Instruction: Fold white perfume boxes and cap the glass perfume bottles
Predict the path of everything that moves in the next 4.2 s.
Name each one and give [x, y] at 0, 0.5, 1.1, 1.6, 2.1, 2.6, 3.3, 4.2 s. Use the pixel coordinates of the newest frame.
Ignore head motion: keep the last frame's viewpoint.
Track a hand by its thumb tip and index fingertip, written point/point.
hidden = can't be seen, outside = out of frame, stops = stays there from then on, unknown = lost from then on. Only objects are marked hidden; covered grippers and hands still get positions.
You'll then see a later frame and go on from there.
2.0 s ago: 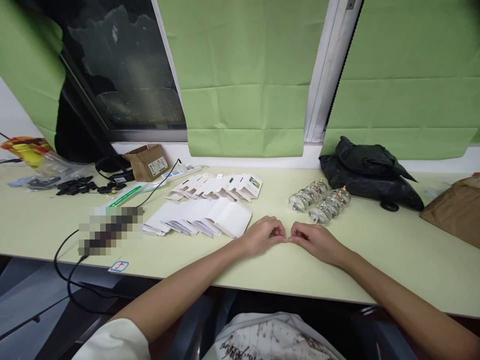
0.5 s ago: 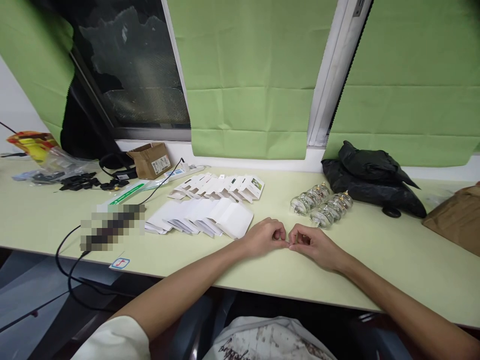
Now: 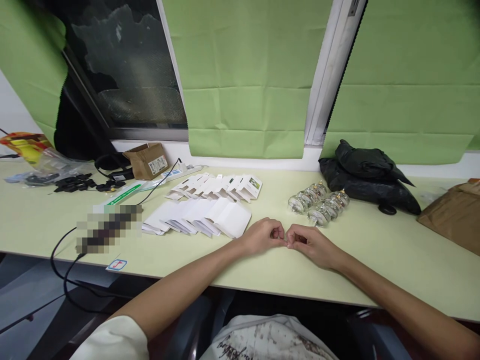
left hand: [289, 245]/[281, 240] [288, 244]/[281, 240] [285, 241]/[284, 240] [260, 239]/[261, 250] [240, 220]/[242, 225] [237, 213]/[239, 217] [231, 218]/[232, 223] [223, 212]/[226, 217]
right hand: [291, 243]/[293, 246] [288, 244]/[292, 243] [298, 244]/[301, 243] [329, 255]/[331, 260] [329, 253]/[331, 259] [328, 251]/[332, 258] [327, 244]/[339, 258] [329, 245]/[339, 260]

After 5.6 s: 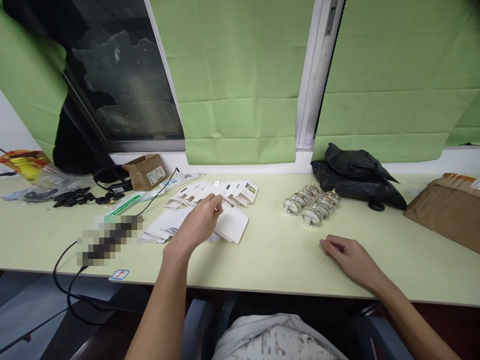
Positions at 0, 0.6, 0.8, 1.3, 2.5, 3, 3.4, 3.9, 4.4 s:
left hand: [217, 211]/[218, 216] [215, 213]/[216, 219] [214, 215]/[216, 219] [213, 219]/[216, 221] [240, 228]/[239, 220] [252, 232]/[248, 216] [238, 227]/[239, 213] [239, 226]/[242, 215] [240, 226]/[240, 212]

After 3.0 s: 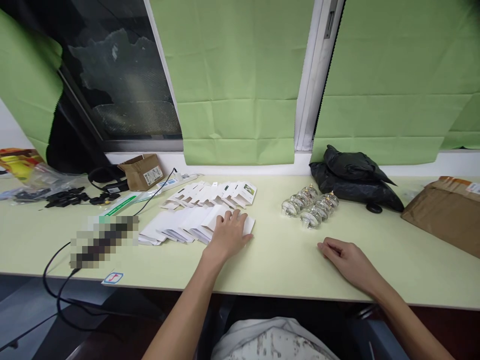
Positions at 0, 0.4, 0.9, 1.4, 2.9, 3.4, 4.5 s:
white perfume box with green picture: [247, 191] [247, 191] [247, 191] [247, 191] [247, 191] [251, 190] [268, 186]
plain white flat cardboard insert: [239, 228] [231, 226] [231, 225] [232, 224] [219, 222] stops
left hand: [250, 234]/[247, 218] [236, 229]/[238, 214] [237, 228]/[240, 217] [239, 228]/[238, 213] [225, 226]/[225, 212] [254, 197]/[246, 184] [271, 197]/[257, 179]
right hand: [320, 245]/[332, 260] [320, 245]/[331, 259] [319, 243]/[329, 257] [319, 243]/[327, 256] [318, 245]/[326, 256] [319, 245]/[325, 256] [300, 241]/[302, 250]

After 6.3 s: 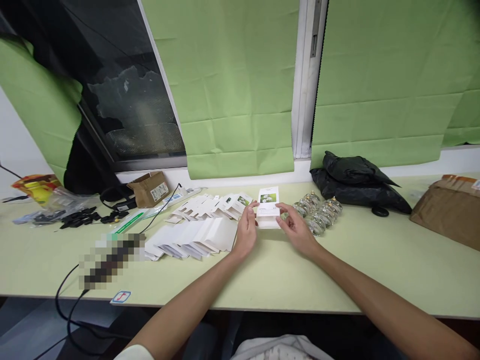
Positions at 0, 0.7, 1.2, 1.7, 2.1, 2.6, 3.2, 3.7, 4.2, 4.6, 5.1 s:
left hand: [251, 209]/[260, 205] [262, 222]/[267, 207] [267, 220]/[267, 209] [264, 220]/[266, 210] [264, 221]/[267, 212] [265, 222]/[266, 207] [267, 218]/[264, 204] [262, 212]/[263, 201] [268, 216]/[263, 203] [268, 218]/[265, 206] [267, 218]/[266, 207]

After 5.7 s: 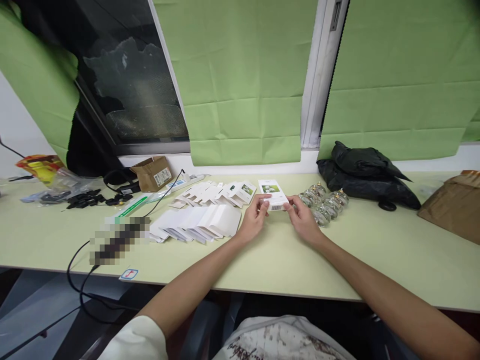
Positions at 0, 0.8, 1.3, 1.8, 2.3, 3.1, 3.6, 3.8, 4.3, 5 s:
white perfume box with green picture: [273, 195] [261, 186] [268, 191] [267, 197] [276, 203] [274, 208] stops
left hand: [267, 202]/[271, 197] [264, 203]/[260, 199] [265, 205]/[257, 193] [273, 209]/[261, 198] [273, 210]/[264, 194] [264, 200]/[261, 190] [259, 198]/[259, 191] [255, 200]/[257, 192] [256, 201]/[256, 194] [260, 199]/[260, 200]
right hand: [286, 204]/[282, 202] [280, 211]/[275, 197] [282, 210]/[281, 193] [281, 211]/[280, 194] [277, 213]/[279, 198] [285, 209]/[286, 195] stops

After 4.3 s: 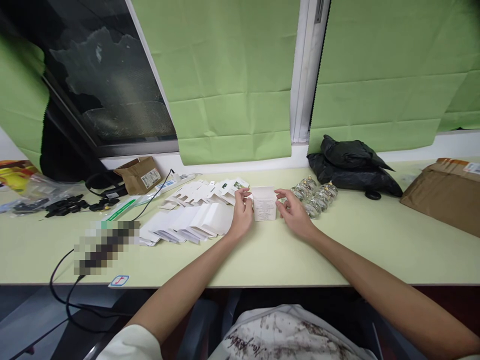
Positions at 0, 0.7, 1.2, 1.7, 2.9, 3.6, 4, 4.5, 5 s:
white perfume box with green picture: [264, 203] [266, 202] [268, 202] [267, 202] [260, 195] [261, 193] stops
left hand: [248, 198]/[248, 191] [252, 195]/[253, 197] [261, 200]/[256, 199] [257, 197]/[256, 196] [258, 209]/[253, 201] [255, 204]/[250, 195] [258, 205]/[253, 196] [258, 204]/[254, 200] [259, 204]/[256, 201]
right hand: [278, 203]/[275, 193] [279, 202]/[277, 196] [280, 201]/[280, 198] [280, 202]/[280, 199] [282, 202]/[280, 195] [273, 212]/[268, 202] [272, 213]/[268, 200] [278, 204]/[273, 197] [287, 201]/[290, 186]

